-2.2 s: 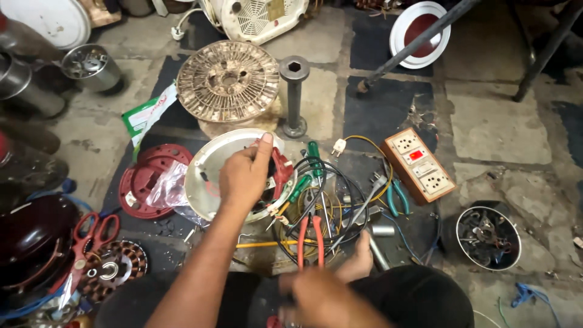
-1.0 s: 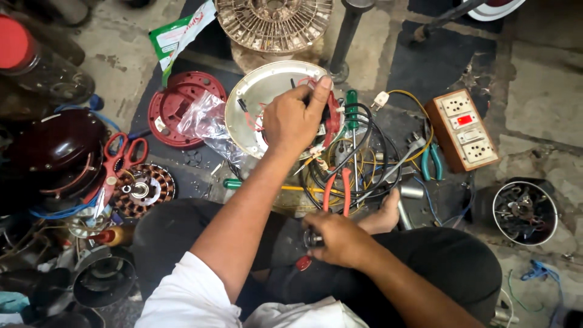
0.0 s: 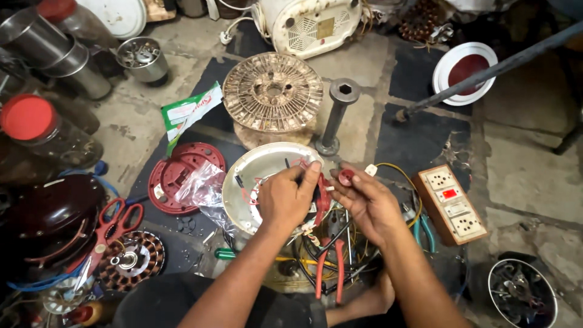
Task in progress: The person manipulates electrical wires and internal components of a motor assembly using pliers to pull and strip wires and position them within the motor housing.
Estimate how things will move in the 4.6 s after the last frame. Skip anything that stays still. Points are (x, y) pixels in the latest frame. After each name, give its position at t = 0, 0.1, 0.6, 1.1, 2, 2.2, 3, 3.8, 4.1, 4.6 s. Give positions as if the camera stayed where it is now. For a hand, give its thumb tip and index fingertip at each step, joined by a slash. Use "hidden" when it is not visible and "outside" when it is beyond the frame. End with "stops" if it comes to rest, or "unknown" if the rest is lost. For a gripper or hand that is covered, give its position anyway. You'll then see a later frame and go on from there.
small red knob: (346, 177) (346, 176) (340, 186) (335, 189) (330, 190) (331, 190) (328, 192) (329, 189) (329, 189) hidden
right hand: (356, 179)/(343, 167) (355, 179)/(344, 166) (342, 190)/(339, 175) (339, 195)/(335, 184) (337, 194)/(334, 182) (335, 196)/(334, 181) (331, 200)/(331, 191) (332, 198)/(331, 182) (332, 189)/(331, 186) (332, 191)/(334, 184)

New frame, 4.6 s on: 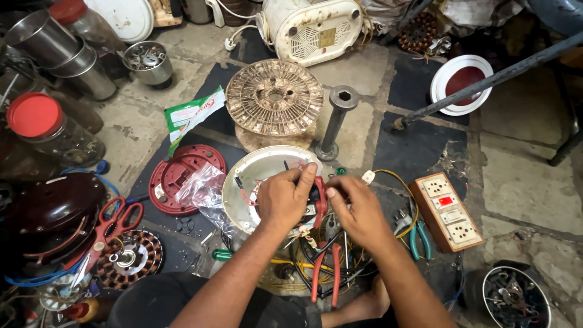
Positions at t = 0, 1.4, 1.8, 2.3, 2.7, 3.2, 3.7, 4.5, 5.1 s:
white round motor housing: (272, 191) (272, 191) (272, 191) (272, 191) (284, 190) (279, 185) (278, 186) (279, 188) (282, 190)
red switch panel with wires: (320, 200) (323, 203) (323, 200) (333, 196) (336, 189) (343, 192) (339, 184) (339, 179) (337, 178)
left hand: (315, 167)/(304, 185) (320, 170)/(305, 189) (314, 167)/(303, 186) (311, 171)/(312, 176) (251, 162)/(250, 155) (240, 149)/(240, 141) (246, 155)/(248, 148) (243, 159)/(245, 146) (250, 163)/(250, 150)
right hand: (331, 192)/(332, 185) (338, 187)/(338, 192) (335, 193)/(333, 183) (340, 184)/(330, 182) (347, 177)/(331, 177) (355, 174)/(333, 171) (339, 168)/(322, 171) stops

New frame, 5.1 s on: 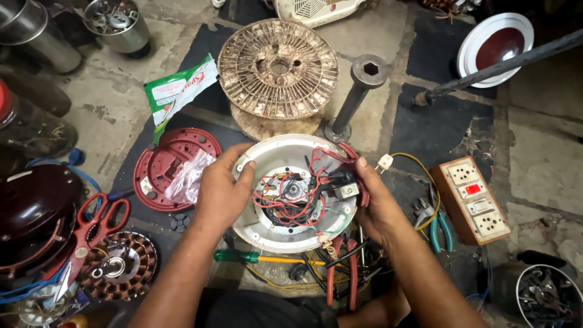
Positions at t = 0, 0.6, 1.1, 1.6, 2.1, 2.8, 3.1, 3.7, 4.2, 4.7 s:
red switch panel with wires: (359, 177) (362, 177) (362, 180) (369, 190) (365, 190) stops
left hand: (253, 163)/(252, 146) (248, 163)/(248, 147) (251, 157)/(255, 141) (263, 144)/(267, 128) (262, 144)/(267, 128) (260, 144)/(265, 128) (260, 145)/(265, 128) (319, 176)/(325, 148) (321, 184)/(328, 159) (322, 186)/(328, 159)
right hand: (363, 160)/(337, 162) (369, 157)/(343, 162) (370, 162)/(342, 167) (380, 174)/(350, 175) (374, 173)/(345, 171) (374, 175)/(343, 176) (371, 174)/(339, 174) (371, 177)/(342, 176) (368, 175)/(342, 176) (370, 176)/(349, 177)

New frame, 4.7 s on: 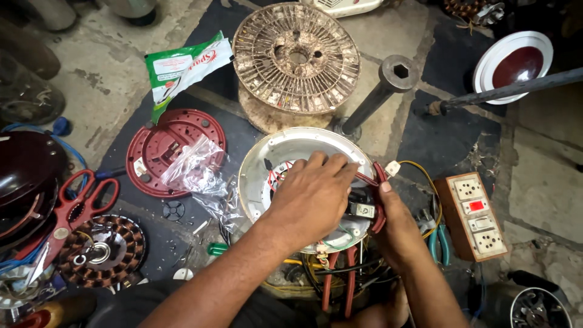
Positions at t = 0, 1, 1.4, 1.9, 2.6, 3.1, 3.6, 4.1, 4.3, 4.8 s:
red switch panel with wires: (377, 199) (392, 200) (390, 198) (396, 197) (382, 198) (386, 196) (395, 195) (382, 198) stops
left hand: (345, 192)/(353, 164) (279, 137)/(268, 124) (280, 140)/(268, 133) (280, 140)/(269, 136) stops
right hand: (388, 185)/(362, 183) (403, 182)/(375, 181) (400, 182)/(377, 180) (406, 180)/(378, 170) (389, 185)/(368, 180) (396, 182)/(367, 181) (403, 179)/(375, 177) (393, 177)/(362, 175) stops

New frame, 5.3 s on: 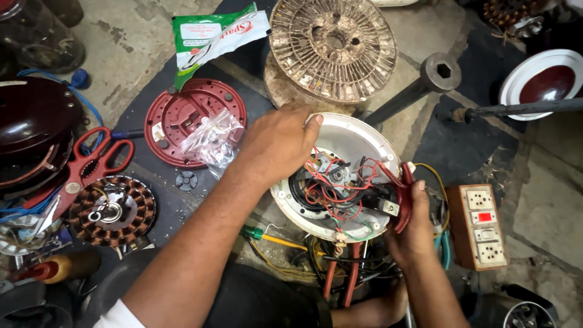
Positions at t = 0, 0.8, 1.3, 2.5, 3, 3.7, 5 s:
red switch panel with wires: (403, 199) (405, 199) (400, 199) (405, 200) (404, 204) (413, 206) (394, 202)
left hand: (318, 117)/(310, 118) (312, 113)/(309, 122) (312, 113)/(309, 121) (312, 112)/(311, 122) (311, 112)/(311, 120) (336, 166)/(334, 138) (343, 223)/(347, 209)
right hand: (422, 181)/(387, 173) (427, 186)/(396, 174) (417, 185)/(383, 173) (418, 188)/(392, 181) (420, 191)/(399, 197) (431, 191)/(406, 188) (418, 193)/(381, 182)

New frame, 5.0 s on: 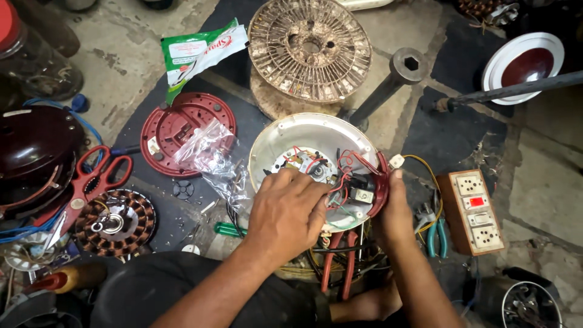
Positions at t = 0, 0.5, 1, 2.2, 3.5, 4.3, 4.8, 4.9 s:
red switch panel with wires: (380, 185) (381, 184) (379, 182) (383, 183) (378, 185) (377, 183) (375, 170) (371, 171)
left hand: (323, 203)/(326, 191) (321, 199)/(326, 189) (317, 201)/(323, 185) (317, 202)/(322, 183) (321, 203)/(325, 186) (320, 201)/(322, 184) (350, 233)/(348, 200) (359, 238)/(358, 201)
right hand: (400, 173)/(366, 167) (397, 170)/(369, 156) (396, 169)/(365, 155) (398, 170)/(366, 160) (393, 169)/(360, 164) (394, 172)/(364, 165) (391, 160)/(368, 167) (386, 159)/(367, 171)

